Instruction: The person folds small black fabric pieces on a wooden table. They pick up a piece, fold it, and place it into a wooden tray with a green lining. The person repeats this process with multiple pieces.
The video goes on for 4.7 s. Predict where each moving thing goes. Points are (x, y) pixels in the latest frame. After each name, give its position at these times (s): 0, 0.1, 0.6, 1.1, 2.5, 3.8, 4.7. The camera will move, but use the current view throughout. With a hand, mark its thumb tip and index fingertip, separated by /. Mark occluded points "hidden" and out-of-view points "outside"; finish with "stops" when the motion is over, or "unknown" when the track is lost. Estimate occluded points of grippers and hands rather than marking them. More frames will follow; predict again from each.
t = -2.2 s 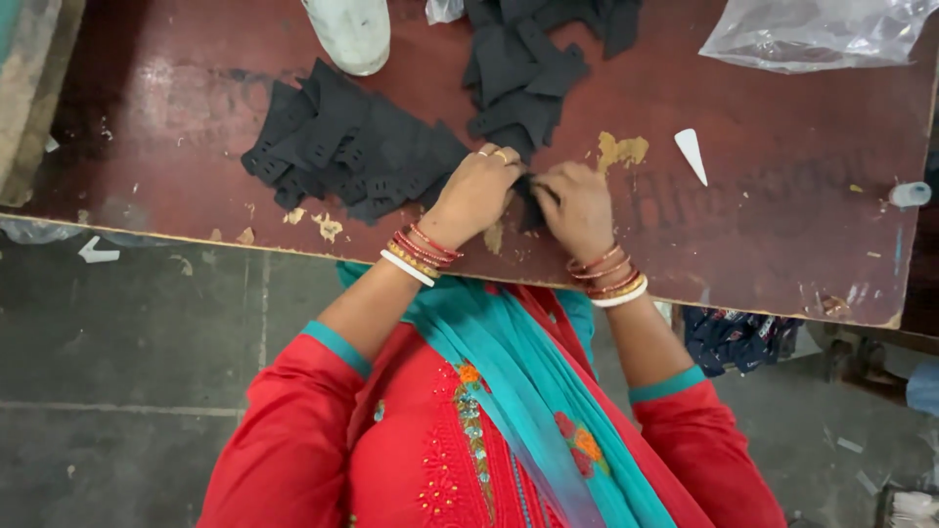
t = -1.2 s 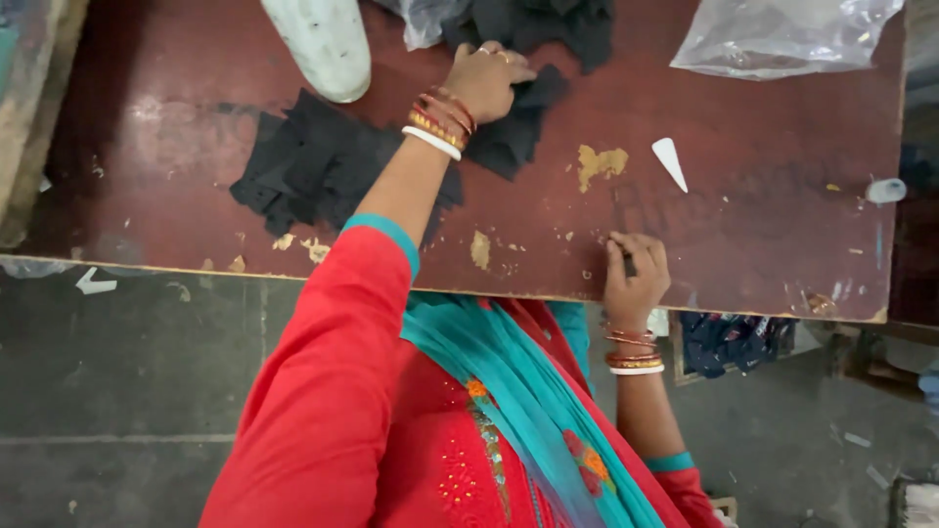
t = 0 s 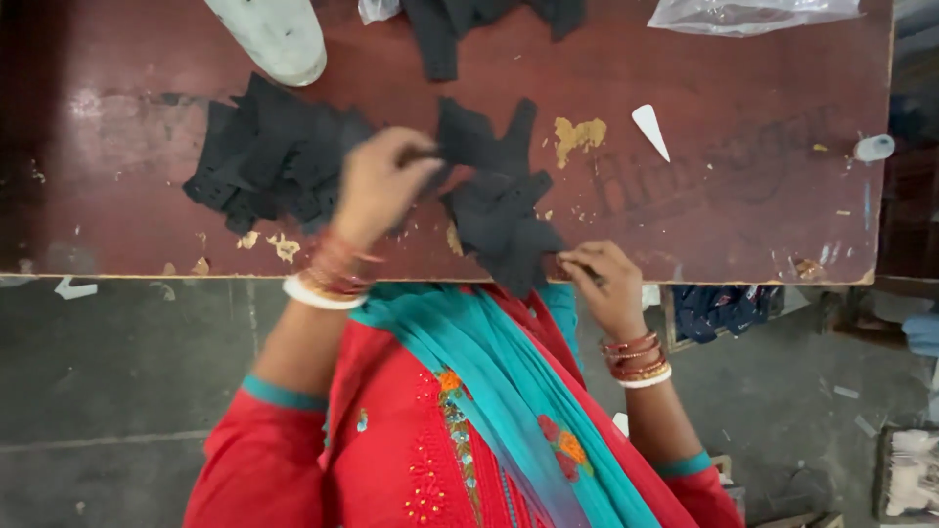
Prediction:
small dark-handled poking tool: (587, 273) (588, 276) (565, 244) hidden (585, 201) hidden hidden
left hand: (433, 165)/(428, 148) (392, 165)/(375, 135) (483, 227)/(481, 203) (481, 224)/(484, 206) (480, 198)/(472, 171) (465, 237)/(463, 211) (463, 192)/(451, 172)
right hand: (571, 263)/(569, 251) (567, 270)/(565, 258) (544, 234)/(544, 222) (511, 215)/(507, 207) (565, 192)/(565, 178) (506, 240)/(501, 230) (485, 168)/(480, 160)

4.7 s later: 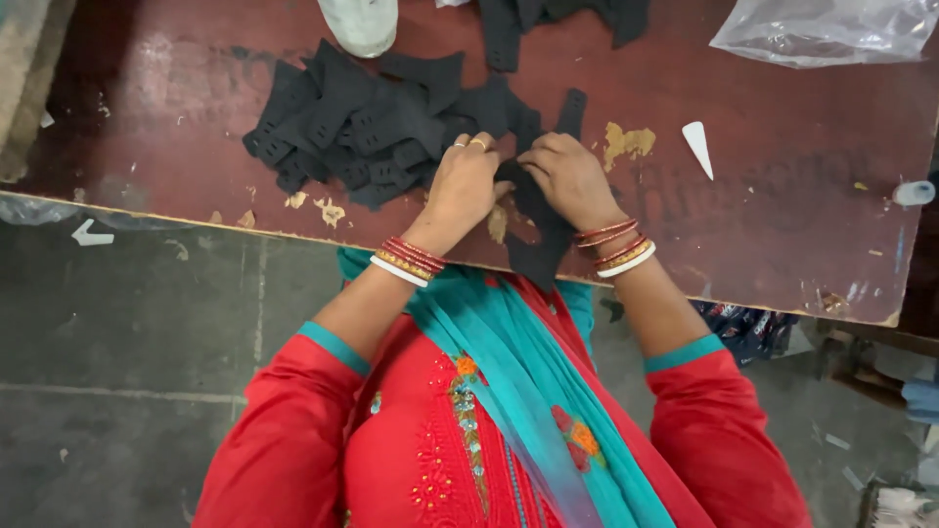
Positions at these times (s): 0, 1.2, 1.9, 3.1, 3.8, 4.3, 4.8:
small dark-handled poking tool: hidden (632, 229) hidden hidden (642, 238) (659, 228) (660, 227)
left hand: (505, 189)/(496, 169) (494, 142)/(489, 111) (502, 185)/(508, 162) (486, 170)/(484, 166) (470, 179)/(450, 150) (597, 282)/(618, 242) (548, 184)/(534, 150)
right hand: (529, 169)/(525, 160) (619, 215)/(622, 205) (535, 180)/(532, 171) (541, 198)/(534, 190) (626, 223)/(630, 213) (640, 213)/(644, 203) (645, 210)/(649, 201)

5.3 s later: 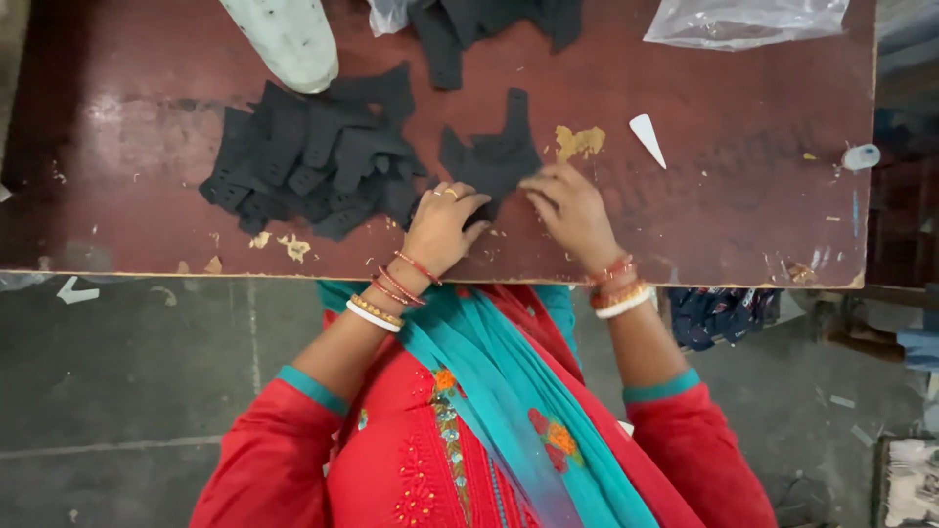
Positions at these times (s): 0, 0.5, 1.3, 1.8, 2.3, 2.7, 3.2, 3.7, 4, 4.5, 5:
small dark-handled poking tool: (546, 201) (566, 216) (595, 238) (555, 209) hidden hidden hidden hidden hidden hidden hidden
black fabric piece: hidden hidden hidden hidden hidden hidden hidden (437, 223) (435, 222) (468, 246) (477, 233)
left hand: (483, 226)/(486, 200) (482, 212)/(488, 182) (515, 185)/(503, 164) (454, 213)/(444, 193) (502, 211)/(507, 194) (455, 185)/(462, 167) (455, 184)/(458, 164) (438, 259)/(435, 237) (436, 258)/(436, 241) (443, 258)/(453, 245) (468, 249)/(458, 211)
right hand: (531, 196)/(525, 184) (503, 196)/(495, 187) (579, 227)/(580, 216) (543, 199)/(542, 187) (535, 201)/(530, 192) (484, 169)/(481, 161) (478, 181)/(472, 173) (476, 236)/(466, 227) (461, 252)/(448, 242) (547, 203)/(547, 177) (546, 224)/(552, 180)

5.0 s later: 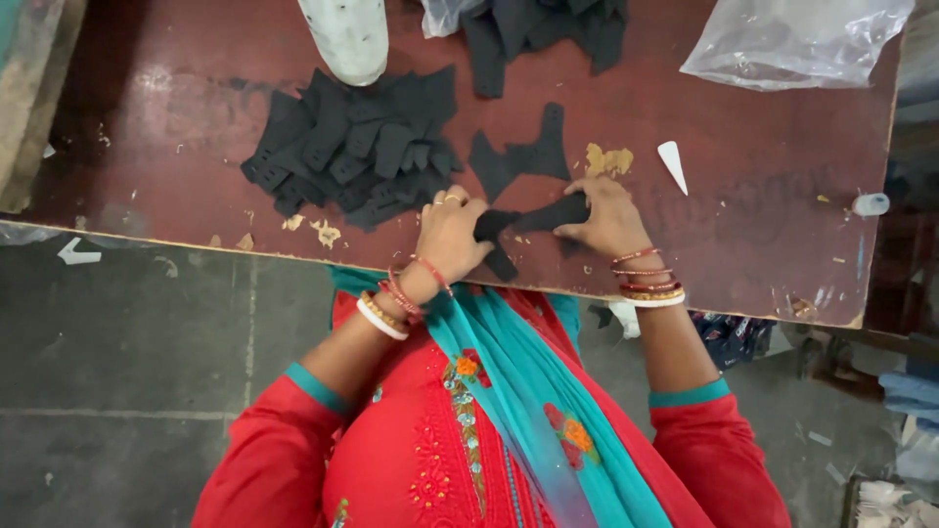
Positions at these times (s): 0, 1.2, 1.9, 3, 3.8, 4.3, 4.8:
stack of black fabric pieces: hidden (391, 175) (377, 201) (382, 221) (386, 221) (393, 206) (409, 205)
black fabric piece: (494, 235) (391, 233) (313, 247) hidden hidden hidden hidden
black fabric piece: (494, 166) (488, 186) hidden hidden hidden hidden hidden
left hand: (484, 250)/(478, 212) (413, 241)/(415, 245) (338, 251)/(349, 264) (375, 219)/(354, 202) (420, 237)/(422, 249) (416, 240)/(349, 228) (406, 242)/(359, 225)
right hand: (562, 233)/(571, 190) (503, 207)/(511, 177) (407, 178)/(407, 143) (408, 207)/(396, 198) (428, 235)/(401, 169) (419, 211)/(414, 154) (422, 210)/(413, 159)

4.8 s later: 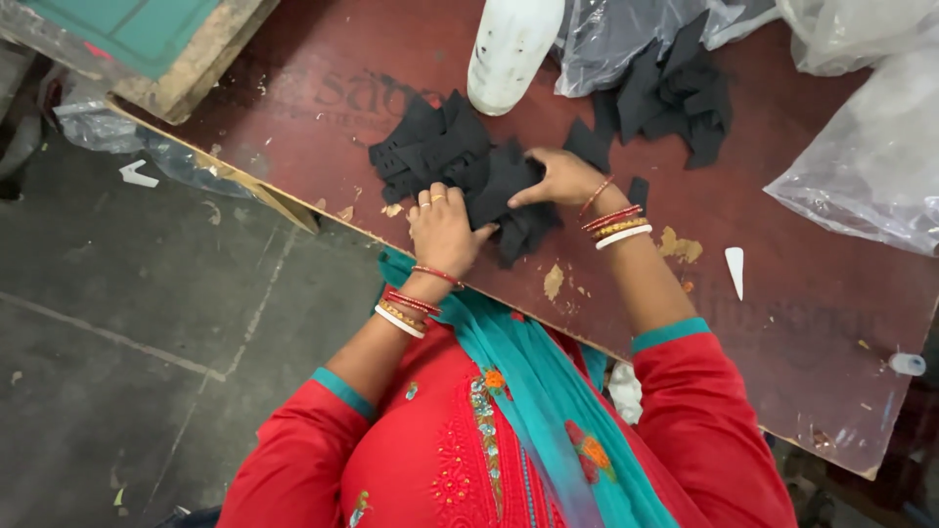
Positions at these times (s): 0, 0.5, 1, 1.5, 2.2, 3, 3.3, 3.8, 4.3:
stack of black fabric pieces: (506, 198) (509, 194) (530, 216) (530, 207) (523, 217) (504, 180) (502, 187) (499, 193) (522, 238)
black fabric piece: hidden hidden hidden hidden hidden (587, 234) (581, 237) (561, 281) hidden
left hand: (491, 230)/(457, 198) (492, 224)/(462, 161) (515, 239)/(515, 183) (517, 243)/(506, 176) (518, 234)/(516, 193) (504, 214)/(488, 182) (502, 220)/(487, 187) (497, 225)/(477, 181) (497, 263)/(525, 207)
right hand: (514, 207)/(521, 159) (515, 225)/(530, 153) (538, 245)/(539, 177) (538, 243)/(570, 165) (525, 210)/(538, 178) (603, 224)/(623, 218) (589, 257)/(610, 232) (576, 273)/(574, 258) (528, 263)/(548, 169)

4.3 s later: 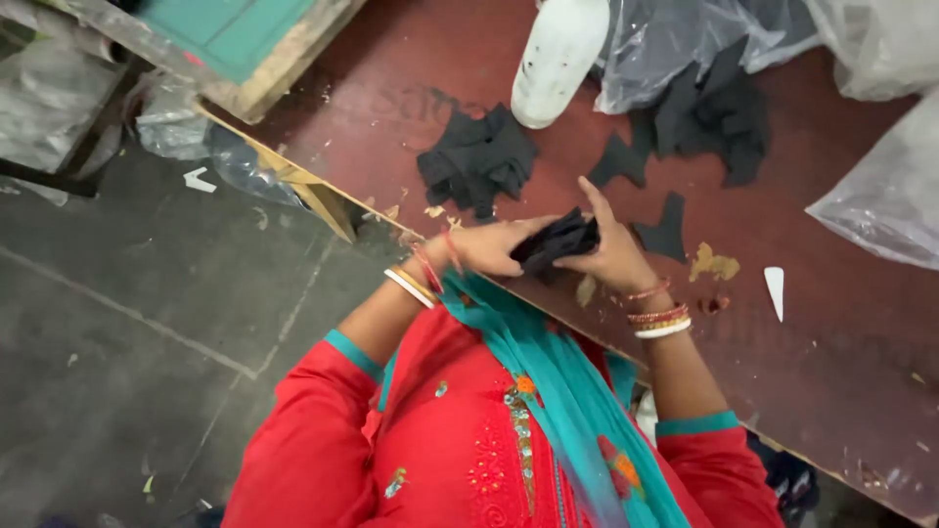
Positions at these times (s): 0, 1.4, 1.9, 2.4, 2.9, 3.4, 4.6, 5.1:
stack of black fabric pieces: (555, 242) (560, 226) (580, 220) (584, 219) (592, 225) (590, 224) (599, 220) (586, 221)
left hand: (528, 265)/(558, 213) (539, 268)/(523, 190) (553, 247)/(557, 197) (568, 238)/(573, 188) (573, 244)/(573, 201) (563, 246)/(569, 198) (562, 237)/(572, 197) (566, 241)/(563, 186)
right hand: (558, 267)/(584, 178) (561, 261)/(595, 196) (575, 253)/(599, 195) (582, 242)/(596, 191) (596, 239)/(610, 199) (599, 240)/(609, 201) (600, 244)/(613, 199) (589, 249)/(621, 194)

